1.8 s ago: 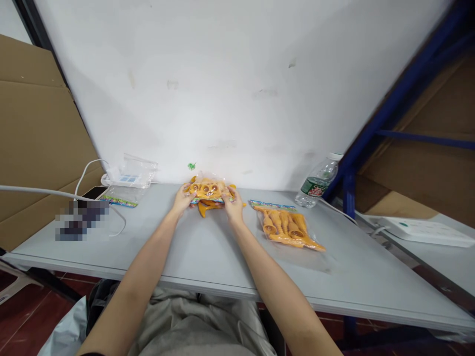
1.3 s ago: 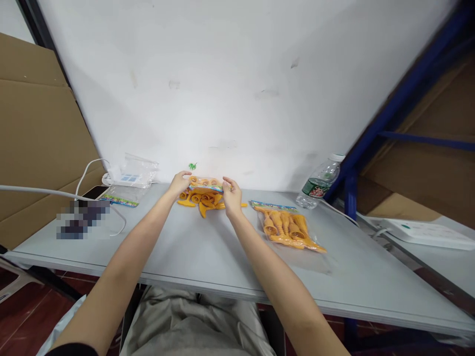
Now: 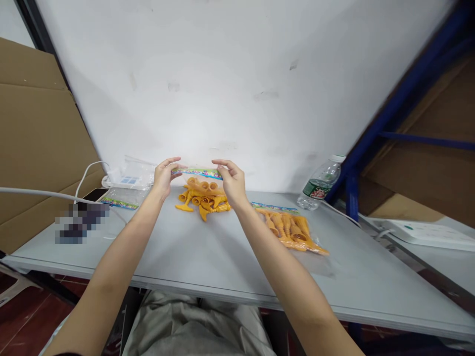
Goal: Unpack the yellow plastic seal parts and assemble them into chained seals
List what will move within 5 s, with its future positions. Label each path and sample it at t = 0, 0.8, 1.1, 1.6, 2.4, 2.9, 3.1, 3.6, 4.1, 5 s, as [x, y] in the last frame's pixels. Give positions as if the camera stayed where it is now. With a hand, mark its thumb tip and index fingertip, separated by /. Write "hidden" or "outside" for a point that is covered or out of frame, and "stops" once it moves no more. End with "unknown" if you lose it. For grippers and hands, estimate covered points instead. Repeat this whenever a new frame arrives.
clear plastic bag with colorful header: [200, 178] [197, 173] [185, 184] [189, 204] [197, 195] [214, 197] [206, 184] [138, 179] [134, 183] [128, 190]
left hand: [179, 165]/[180, 158] [182, 163]/[182, 162] [174, 170]/[172, 171] [176, 182]/[170, 190] [175, 180]/[175, 179] [196, 210]/[212, 197] [184, 198]/[198, 185] [126, 199]/[133, 183] unknown
right hand: [217, 163]/[211, 163] [218, 180]/[214, 164] [202, 200]/[193, 187] [208, 181]/[207, 180] [218, 186]/[217, 193] [233, 185]/[227, 182] [225, 185]/[228, 175] [212, 196]/[211, 186] [211, 198]/[208, 190] [209, 198]/[206, 191]

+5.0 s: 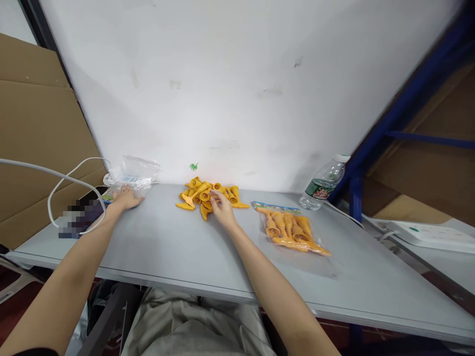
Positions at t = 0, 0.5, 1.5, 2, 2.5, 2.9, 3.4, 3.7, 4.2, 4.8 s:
clear plastic bag with colorful header: [129, 188] [130, 183] [129, 200] [123, 198] [124, 198] [128, 192] [131, 182] [128, 183] [127, 181] [127, 188]
left hand: [139, 198]/[135, 192] [146, 193]/[140, 187] [193, 191]/[194, 186] [149, 207]/[145, 197] [148, 203]/[149, 203] [149, 199]/[149, 196] [150, 182]/[151, 180] [150, 188]/[149, 185] [147, 187]/[143, 179] [151, 191]/[137, 181]

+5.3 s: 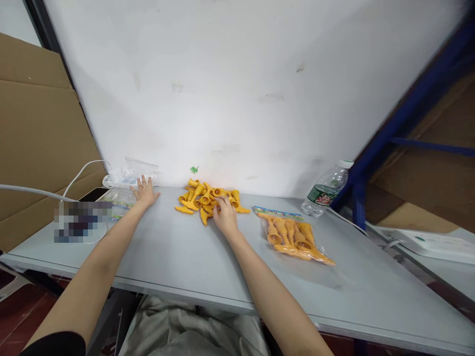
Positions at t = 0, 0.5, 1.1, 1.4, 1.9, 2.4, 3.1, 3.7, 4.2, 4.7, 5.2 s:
clear plastic bag with colorful header: [292, 239] [292, 239] [292, 239] [292, 239] [292, 239] [292, 239] [292, 239] [292, 239] [289, 231] [285, 223] [277, 219]
left hand: [158, 192]/[149, 178] [196, 211]/[196, 197] [182, 201]/[184, 192] [131, 194]/[128, 184] [107, 218]/[103, 214] [103, 206]/[103, 207] [139, 201]/[134, 195] [133, 197]/[125, 197] [157, 195]/[155, 190] [209, 194]/[212, 190] [222, 216]/[224, 206]
right hand: [216, 206]/[212, 198] [224, 208]/[220, 201] [236, 205]/[235, 198] [248, 204]/[246, 197] [246, 205]/[244, 198] stops

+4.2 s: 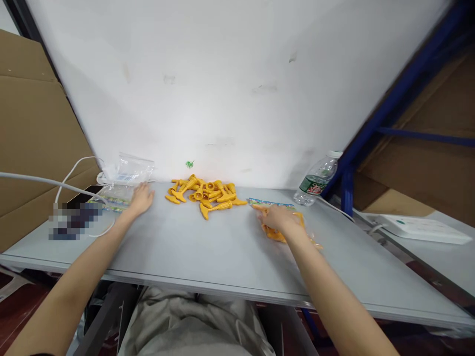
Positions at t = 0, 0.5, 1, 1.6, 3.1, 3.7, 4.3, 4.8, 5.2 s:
clear plastic bag with colorful header: [283, 220] [278, 212] [271, 209] [229, 200] [187, 161] [207, 176] [205, 190] [208, 189] [205, 195]
left hand: [154, 190]/[151, 185] [205, 187]/[208, 184] [218, 209]/[220, 199] [214, 178]/[224, 188] unknown

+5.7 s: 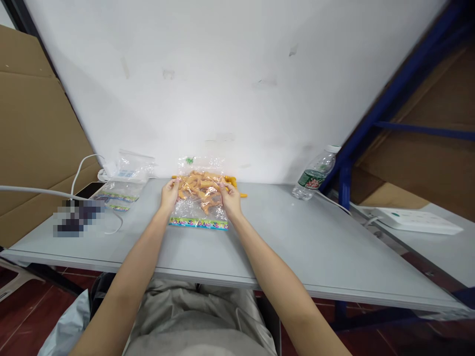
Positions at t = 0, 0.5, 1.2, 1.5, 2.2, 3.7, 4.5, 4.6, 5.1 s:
clear plastic bag with colorful header: [200, 194] [199, 198] [204, 171] [135, 162] [126, 181] [122, 189] stops
left hand: [181, 177]/[182, 181] [170, 174]/[172, 177] [187, 189]/[202, 173] [130, 187]/[142, 171] [141, 197]/[136, 190] [191, 184]/[194, 176] [195, 194]/[197, 187] stops
right hand: [218, 181]/[218, 185] [216, 183]/[216, 184] [232, 176]/[229, 173] [224, 179]/[222, 180] [222, 181]/[220, 183] [215, 187]/[208, 178] [210, 194]/[207, 191] stops

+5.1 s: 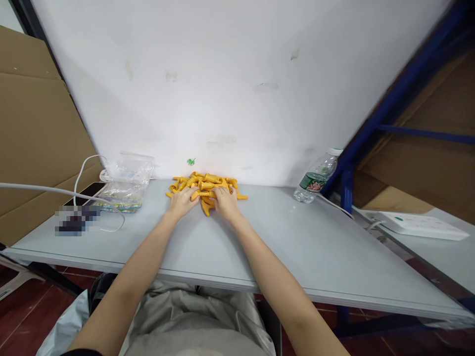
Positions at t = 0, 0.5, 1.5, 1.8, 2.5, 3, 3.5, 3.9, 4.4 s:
yellow plastic seal tail piece: hidden [194, 195] [161, 179] [154, 184] [156, 181] stops
yellow plastic seal cone piece: hidden hidden hidden [219, 191] [228, 187] [256, 189] [246, 184] [243, 182] [243, 182]
left hand: [197, 196]/[198, 188] [196, 196]/[197, 188] [160, 188]/[163, 181] [150, 189]/[158, 184] [157, 191]/[160, 184] [161, 188]/[165, 183] [167, 190]/[171, 186] stops
right hand: [213, 196]/[209, 193] [214, 195]/[209, 193] [218, 193]/[215, 189] [217, 193]/[215, 189] [225, 187]/[226, 182] [254, 186]/[256, 186] [244, 187]/[246, 185] [241, 186]/[243, 184] [247, 187]/[247, 185]

